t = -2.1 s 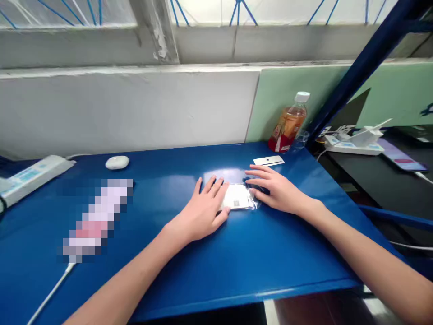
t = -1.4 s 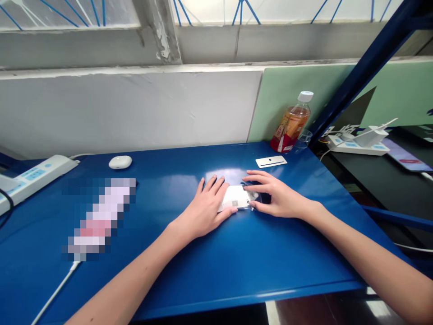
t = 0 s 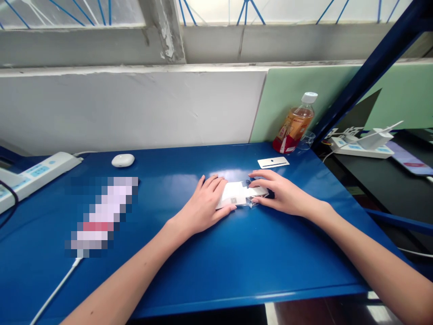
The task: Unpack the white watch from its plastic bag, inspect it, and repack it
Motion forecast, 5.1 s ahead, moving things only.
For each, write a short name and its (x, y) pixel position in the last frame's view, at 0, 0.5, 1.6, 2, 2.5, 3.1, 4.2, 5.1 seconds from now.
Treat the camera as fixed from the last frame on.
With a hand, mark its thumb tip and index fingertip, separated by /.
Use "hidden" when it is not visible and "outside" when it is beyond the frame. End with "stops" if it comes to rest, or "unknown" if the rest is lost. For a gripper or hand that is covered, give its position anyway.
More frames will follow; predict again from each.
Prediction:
white wristwatch: (258, 190) (263, 179) (255, 156) (238, 159) (236, 169) (238, 168) stops
clear plastic bag with white card insert: (233, 194) (231, 193) (218, 187) stops
left hand: (235, 207)/(231, 186) (233, 203)/(229, 187) (257, 186)/(263, 198) (246, 173)/(258, 189) (240, 178)/(254, 189) (245, 181)/(258, 195) stops
right hand: (255, 199)/(249, 190) (267, 181)/(262, 177) (251, 129)/(246, 146) (239, 134)/(215, 138) (230, 146)/(210, 156) (234, 140)/(211, 156) (237, 137)/(209, 156) (240, 135)/(212, 151)

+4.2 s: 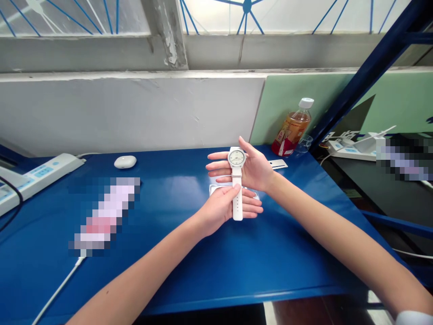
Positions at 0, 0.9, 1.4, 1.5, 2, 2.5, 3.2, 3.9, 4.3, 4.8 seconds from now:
left hand: (243, 183)/(256, 197) (246, 183)/(256, 195) (245, 181)/(255, 193) (245, 180)/(255, 192) (250, 181)/(249, 183) (249, 181)/(258, 194) (249, 190)/(259, 193) (248, 189)/(256, 194) (251, 193)/(258, 197) (251, 192)/(257, 196)
right hand: (237, 140)/(210, 158) (240, 138)/(213, 153) (238, 141)/(212, 153) (240, 143)/(214, 149) (237, 141)/(219, 148) (228, 152)/(215, 154) (231, 148)/(215, 154) (236, 141)/(213, 160) (230, 175)/(212, 165) (232, 173)/(214, 165)

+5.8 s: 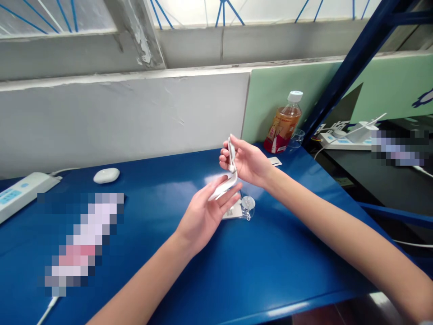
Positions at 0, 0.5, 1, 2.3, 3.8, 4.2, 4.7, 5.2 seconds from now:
white wristwatch: (231, 170) (232, 172) (229, 181) (228, 182) (247, 186) (248, 187) (245, 191) (243, 191)
clear plastic bag with white card insert: (232, 209) (232, 209) (232, 209) (232, 209) (227, 207) (221, 199) stops
left hand: (217, 179)/(230, 175) (217, 177)/(230, 177) (239, 193)/(249, 198) (241, 191)/(248, 200) (229, 218)/(229, 188) (218, 210)/(218, 189) stops
right hand: (228, 135)/(227, 145) (229, 148)/(234, 155) (221, 154)/(217, 172) (227, 137)/(201, 172) (253, 180)/(249, 183) (257, 181)/(254, 185) (249, 188)/(246, 184) (250, 195)/(245, 191)

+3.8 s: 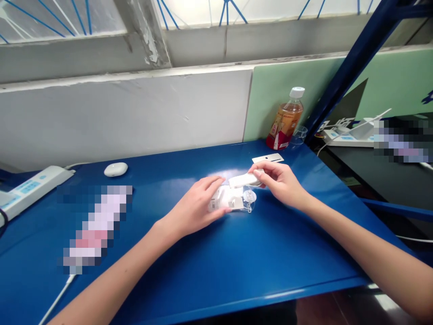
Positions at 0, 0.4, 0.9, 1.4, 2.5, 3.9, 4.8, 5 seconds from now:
white wristwatch: (248, 179) (250, 181) (246, 185) (245, 185) (239, 188) hidden hidden hidden
clear plastic bag with white card insert: (229, 198) (223, 192) (222, 192) (222, 193) (224, 193) stops
left hand: (230, 209)/(230, 181) (220, 202)/(220, 182) (218, 202)/(218, 182) (219, 202)/(219, 183) (222, 203)/(222, 184) (227, 215)/(227, 185) unknown
right hand: (254, 173)/(250, 176) (258, 175)/(255, 179) (250, 182)/(247, 178) (251, 188)/(246, 185) (244, 193)/(238, 187) (250, 185)/(246, 188) (243, 200)/(232, 192) (243, 203)/(232, 192)

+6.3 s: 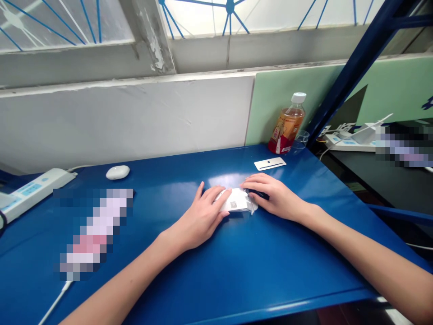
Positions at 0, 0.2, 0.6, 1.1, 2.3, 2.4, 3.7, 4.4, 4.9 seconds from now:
white wristwatch: hidden hidden (248, 192) (242, 200) (236, 198) (236, 198) (236, 198) (236, 195) (231, 191)
clear plastic bag with white card insert: (235, 200) (236, 199) (244, 197) (243, 208) (237, 204) (237, 204) (237, 204) (236, 202) (230, 192)
left hand: (226, 211)/(234, 192) (226, 211)/(236, 189) (224, 209)/(229, 189) (235, 229)/(236, 186) (234, 229)/(228, 183) (235, 229)/(227, 183) unknown
right hand: (253, 193)/(239, 189) (253, 191)/(244, 189) (258, 175)/(256, 182) (249, 185)/(241, 183) (249, 226)/(239, 180) (250, 225)/(239, 180) (250, 222)/(241, 176) (249, 218)/(241, 178) (253, 191)/(253, 192)

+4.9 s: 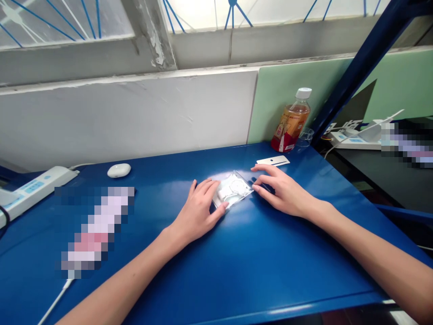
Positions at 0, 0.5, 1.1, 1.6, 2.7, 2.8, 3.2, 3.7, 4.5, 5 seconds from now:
white wristwatch: (233, 190) (238, 199) (238, 196) (238, 196) (238, 196) (238, 196) (239, 192) (243, 194) hidden hidden
clear plastic bag with white card insert: (232, 190) (234, 199) (234, 197) (234, 197) (234, 197) (234, 197) (236, 194) (239, 195) (235, 196) (235, 196)
left hand: (225, 203)/(224, 185) (228, 214)/(229, 186) (229, 213)/(222, 185) (229, 213)/(221, 186) (229, 214)/(221, 182) (229, 214)/(223, 182) (225, 205)/(229, 189) (221, 202)/(230, 191) (222, 205)/(224, 185) (225, 208)/(221, 182)
right hand: (256, 190)/(255, 191) (252, 208)/(242, 184) (253, 211)/(245, 180) (252, 210)/(246, 179) (253, 210)/(244, 180) (253, 209)/(244, 180) (254, 211)/(244, 180) (259, 191)/(249, 188) (252, 204)/(245, 180) (253, 210)/(246, 180)

